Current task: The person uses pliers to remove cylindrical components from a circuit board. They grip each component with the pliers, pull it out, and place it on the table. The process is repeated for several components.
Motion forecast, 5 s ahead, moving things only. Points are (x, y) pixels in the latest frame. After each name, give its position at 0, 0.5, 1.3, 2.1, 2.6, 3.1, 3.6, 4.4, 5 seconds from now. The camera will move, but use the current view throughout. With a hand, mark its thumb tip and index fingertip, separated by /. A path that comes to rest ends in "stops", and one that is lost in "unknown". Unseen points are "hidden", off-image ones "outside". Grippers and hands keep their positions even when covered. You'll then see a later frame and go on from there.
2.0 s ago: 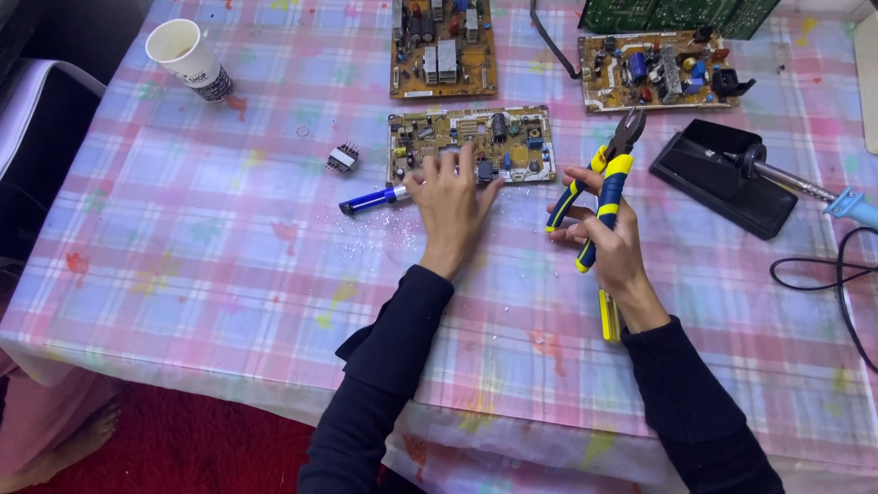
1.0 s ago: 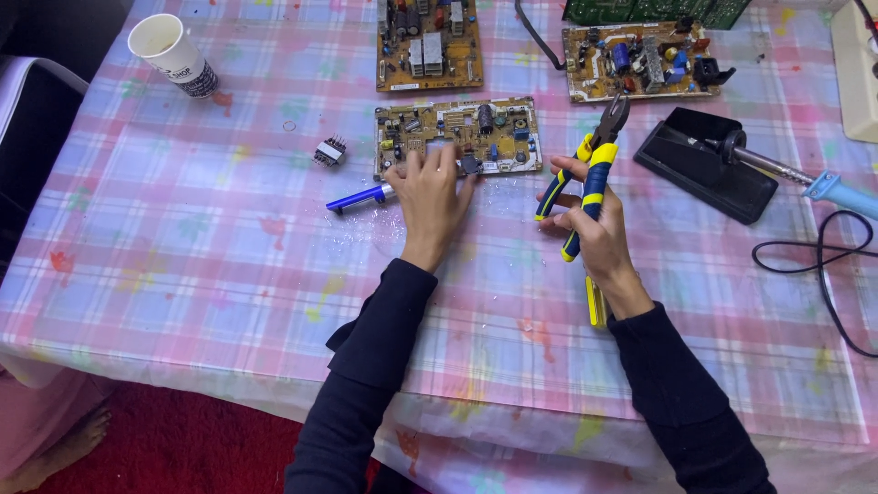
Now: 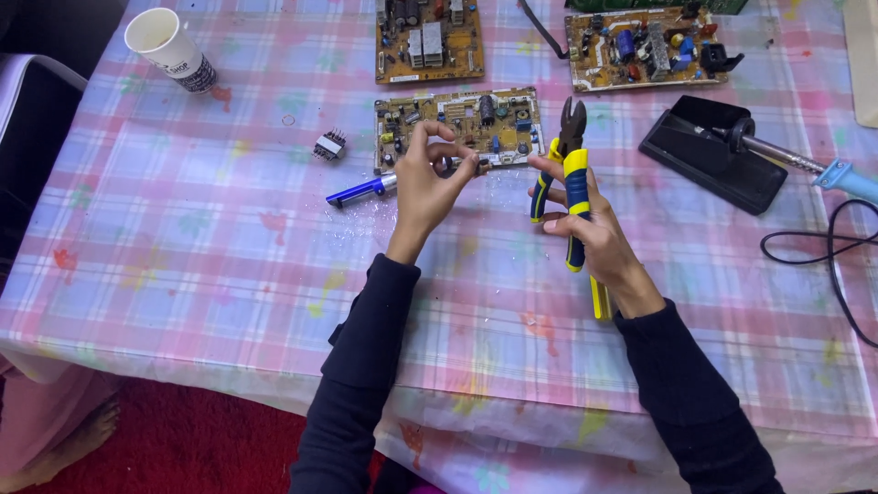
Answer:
blue and yellow cutting pliers: (568, 173) (567, 186) (536, 195) (534, 198) (535, 195) (539, 192) (536, 192) (532, 188) (530, 189)
left hand: (475, 161)/(451, 138) (463, 159)/(444, 140) (457, 149)/(430, 126) (465, 156)/(442, 134) (462, 154)/(445, 141) (464, 159)/(459, 154) (465, 157)/(466, 160) (464, 149)/(465, 151) (456, 143)/(456, 142)
right hand: (544, 228)/(530, 158) (546, 240)/(534, 159) (534, 250)/(534, 206) (541, 249)/(534, 210) (544, 244)/(538, 205) (541, 243)/(538, 202) (518, 247)/(525, 195) (519, 229)/(526, 188) (513, 232)/(520, 191)

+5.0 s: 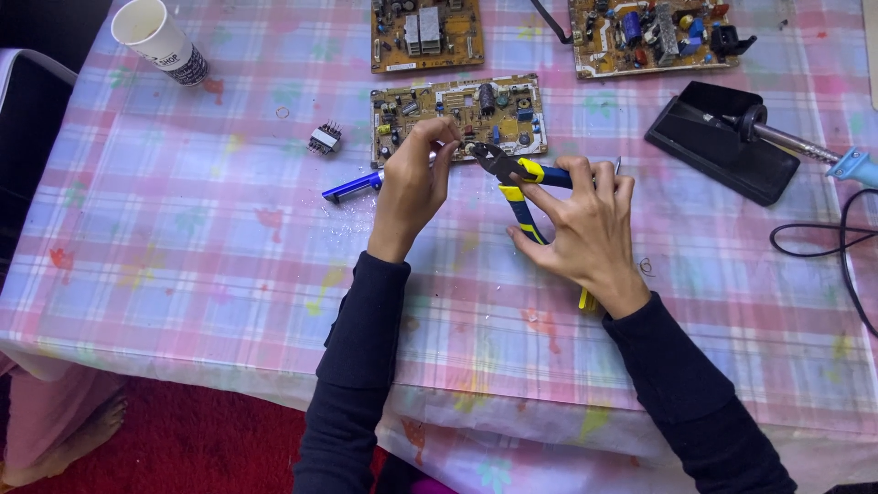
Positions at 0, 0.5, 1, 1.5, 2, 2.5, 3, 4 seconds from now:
blue and yellow cutting pliers: (530, 184) (523, 187) (513, 190) (520, 200) (508, 204) (528, 187) (582, 179) (574, 185)
small black copper-wound coil component: (465, 148) (463, 148) (460, 146) (453, 147) (443, 154) (447, 181) stops
left hand: (452, 138)/(452, 137) (450, 136)/(450, 139) (445, 134)/(445, 139) (442, 134)/(439, 131) (430, 133)/(420, 118) (430, 155)/(425, 137) (441, 182)/(444, 158) (431, 187)/(447, 157)
right hand: (512, 228)/(520, 186) (525, 242)/(516, 191) (511, 244)/(508, 187) (518, 234)/(508, 203) (533, 225)/(510, 222) (522, 205)/(528, 207) (611, 167)/(543, 186) (609, 183)/(539, 175)

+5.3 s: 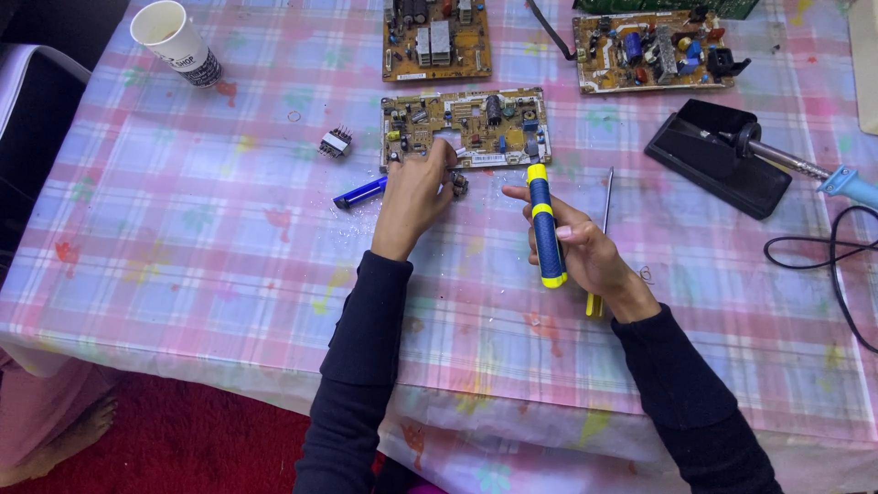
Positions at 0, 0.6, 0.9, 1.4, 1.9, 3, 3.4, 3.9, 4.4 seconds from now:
small black copper-wound coil component: (458, 184) (466, 162) (473, 162) (476, 160) (482, 158) (490, 165) (497, 168) (486, 169) (481, 165)
left hand: (444, 187)/(449, 164) (452, 151)/(447, 137) (459, 151)/(451, 140) (458, 147)/(455, 143) (465, 151)/(466, 153) (478, 157)/(480, 167) (486, 160)/(492, 167) (479, 155)/(488, 161) (467, 152)/(473, 160)
right hand: (565, 240)/(517, 190) (589, 199)/(505, 206) (597, 200)/(505, 202) (606, 196)/(509, 203) (604, 199)/(510, 214) (609, 219)/(529, 253) (602, 221)/(517, 249) (596, 228)/(506, 246) (587, 230)/(505, 245)

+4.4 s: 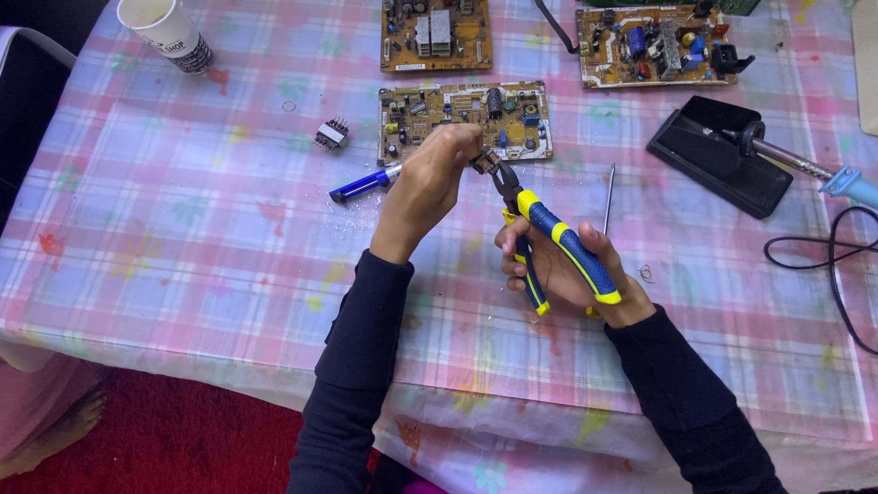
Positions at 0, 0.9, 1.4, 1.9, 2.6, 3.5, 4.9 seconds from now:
blue and yellow cutting pliers: (540, 224) (541, 225) (539, 225) (541, 224) (582, 179) (533, 144) (542, 198)
small black copper-wound coil component: (484, 161) (492, 160) (493, 160) (511, 147) (601, 88) (507, 47) (502, 121)
left hand: (470, 148)/(477, 156) (479, 149)/(484, 161) (485, 151)/(490, 162) (482, 143)/(478, 132) (603, 264)/(568, 191) (573, 238)/(548, 178) (509, 176)/(473, 119)
right hand: (593, 230)/(507, 243) (587, 235)/(511, 243) (561, 250)/(532, 252) (544, 251)/(520, 239) (563, 206)/(572, 144) (502, 179)/(512, 172) (535, 253)/(527, 225)

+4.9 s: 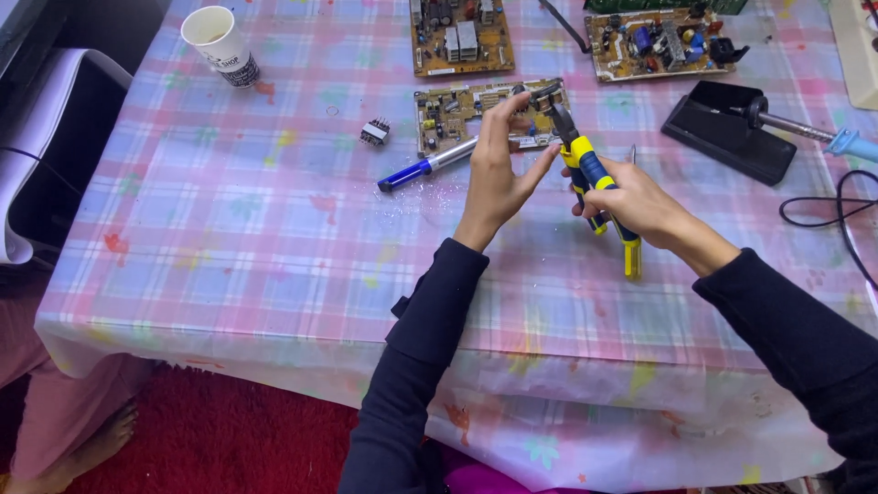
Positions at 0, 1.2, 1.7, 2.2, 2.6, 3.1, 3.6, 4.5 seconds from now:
blue and yellow cutting pliers: (584, 162) (569, 168) (568, 162) (566, 163) (569, 162) (564, 161) (551, 148) (532, 157)
small black copper-wound coil component: (546, 96) (519, 105) (521, 104) (521, 104) (524, 101) (526, 102) (523, 94) (486, 108)
left hand: (556, 142)/(524, 92) (522, 130)/(498, 104) (523, 126)/(484, 103) (524, 122)/(481, 99) (529, 126)/(489, 102) (528, 123)/(500, 100) (573, 148)/(557, 133) (546, 145)/(541, 141)
right hand: (582, 209)/(570, 189) (598, 213)/(590, 207) (610, 204)/(578, 201) (610, 199)/(572, 189) (615, 201)/(578, 189) (588, 226)/(576, 166) (557, 201)/(558, 113) (539, 219)/(545, 169)

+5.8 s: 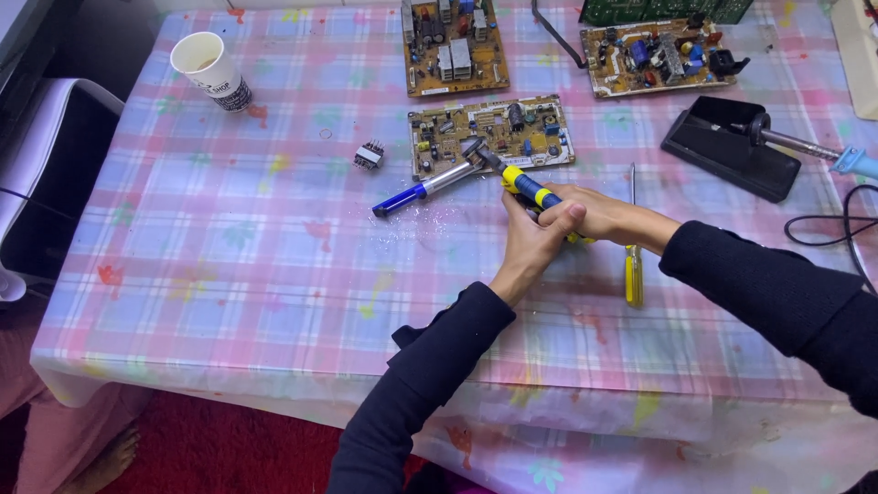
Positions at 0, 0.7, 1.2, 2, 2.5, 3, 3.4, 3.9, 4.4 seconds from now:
blue and yellow cutting pliers: (528, 189) (530, 185) (534, 186) (523, 202) (525, 180) (538, 181) (538, 179) (534, 182) (541, 173)
small black copper-wound coil component: (475, 150) (476, 147) (476, 150) (473, 171) (478, 145) (486, 137) (490, 134) (486, 140) (496, 126)
left hand: (580, 209)/(520, 181) (571, 201)/(527, 182) (545, 169)/(535, 169) (565, 189)/(528, 188) (547, 167)/(527, 172) (493, 147)/(469, 133) (493, 146)/(485, 139) (476, 149)/(475, 150) (475, 146)/(464, 147)
right hand: (539, 232)/(532, 213) (538, 227)/(537, 227) (547, 240)/(532, 197) (537, 229)/(533, 225) (538, 218)/(540, 215) (552, 214)/(546, 202) stops

